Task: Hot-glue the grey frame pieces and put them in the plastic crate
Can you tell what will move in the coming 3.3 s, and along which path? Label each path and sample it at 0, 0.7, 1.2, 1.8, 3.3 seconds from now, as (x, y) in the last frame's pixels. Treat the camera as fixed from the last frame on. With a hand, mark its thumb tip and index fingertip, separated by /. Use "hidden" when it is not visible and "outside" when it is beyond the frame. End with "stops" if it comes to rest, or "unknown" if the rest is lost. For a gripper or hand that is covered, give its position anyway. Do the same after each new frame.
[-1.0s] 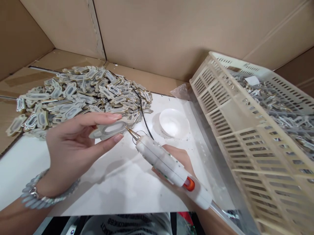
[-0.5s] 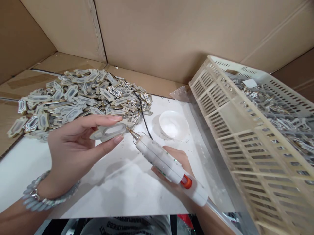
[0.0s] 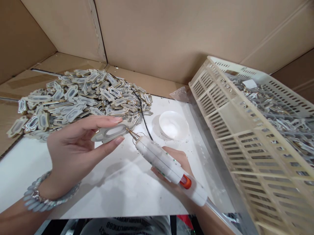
white hot glue gun: (167, 166) (166, 166) (166, 165) (167, 164) (174, 161)
grey frame piece: (113, 133) (113, 132) (113, 131) (112, 131) (141, 166)
left hand: (121, 135)/(118, 122) (121, 136)/(120, 124) (122, 135)/(119, 123) (120, 135)/(116, 123) (145, 170)/(146, 168)
right hand: (152, 164)/(154, 171) (153, 163)/(154, 172) (153, 161)/(154, 170) (153, 163)/(156, 170) (144, 174)/(152, 169)

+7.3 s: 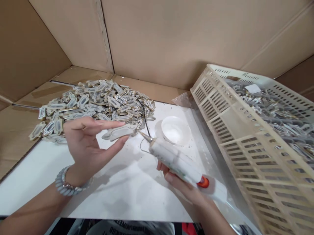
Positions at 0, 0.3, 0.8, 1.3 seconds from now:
white hot glue gun: (182, 164) (194, 150) (197, 146) (212, 157)
right hand: (159, 173)/(167, 177) (174, 159)/(166, 162) (179, 152)/(170, 154) (199, 150)/(195, 150)

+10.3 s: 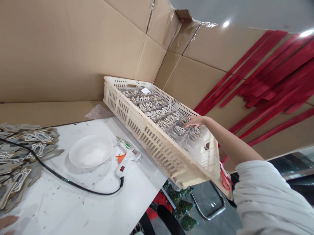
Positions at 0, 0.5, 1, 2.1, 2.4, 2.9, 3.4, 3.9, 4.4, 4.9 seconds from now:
bunch of small grey frame pieces: hidden (208, 112) (107, 229) (66, 225) (64, 233) outside outside outside outside outside

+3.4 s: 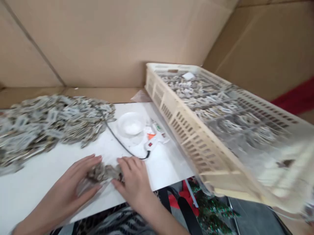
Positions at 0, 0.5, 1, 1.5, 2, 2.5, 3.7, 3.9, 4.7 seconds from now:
bunch of small grey frame pieces: (105, 173) (100, 175) (92, 169) (95, 169) (104, 167) (108, 166) (110, 166) (108, 167) (101, 169)
left hand: (92, 182)/(97, 163) (92, 187)/(95, 174) (92, 187)/(101, 172) (89, 192)/(96, 187) (102, 184)/(107, 178) (101, 181)/(108, 176) (107, 186)/(112, 181) (93, 191)/(101, 185) (100, 196)/(107, 184)
right hand: (110, 180)/(115, 162) (120, 182)/(120, 167) (106, 181)/(104, 176) (114, 174)/(114, 164) (126, 182)/(131, 163) (131, 183)/(124, 179) (145, 180)/(133, 174) (134, 178)/(131, 167) (126, 172)/(123, 164)

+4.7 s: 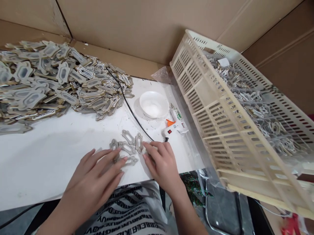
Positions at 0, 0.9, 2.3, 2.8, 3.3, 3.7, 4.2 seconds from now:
left hand: (119, 171)/(126, 161) (117, 180)/(127, 166) (80, 133)/(84, 129) (121, 165)/(113, 164) (115, 173)/(106, 171) (113, 172)/(104, 171) (100, 167)/(105, 165)
right hand: (146, 153)/(142, 144) (136, 166)/(143, 150) (151, 158)/(149, 151) (122, 165)/(121, 158) (123, 167)/(117, 163) (125, 166)/(121, 165) (146, 158)/(144, 161)

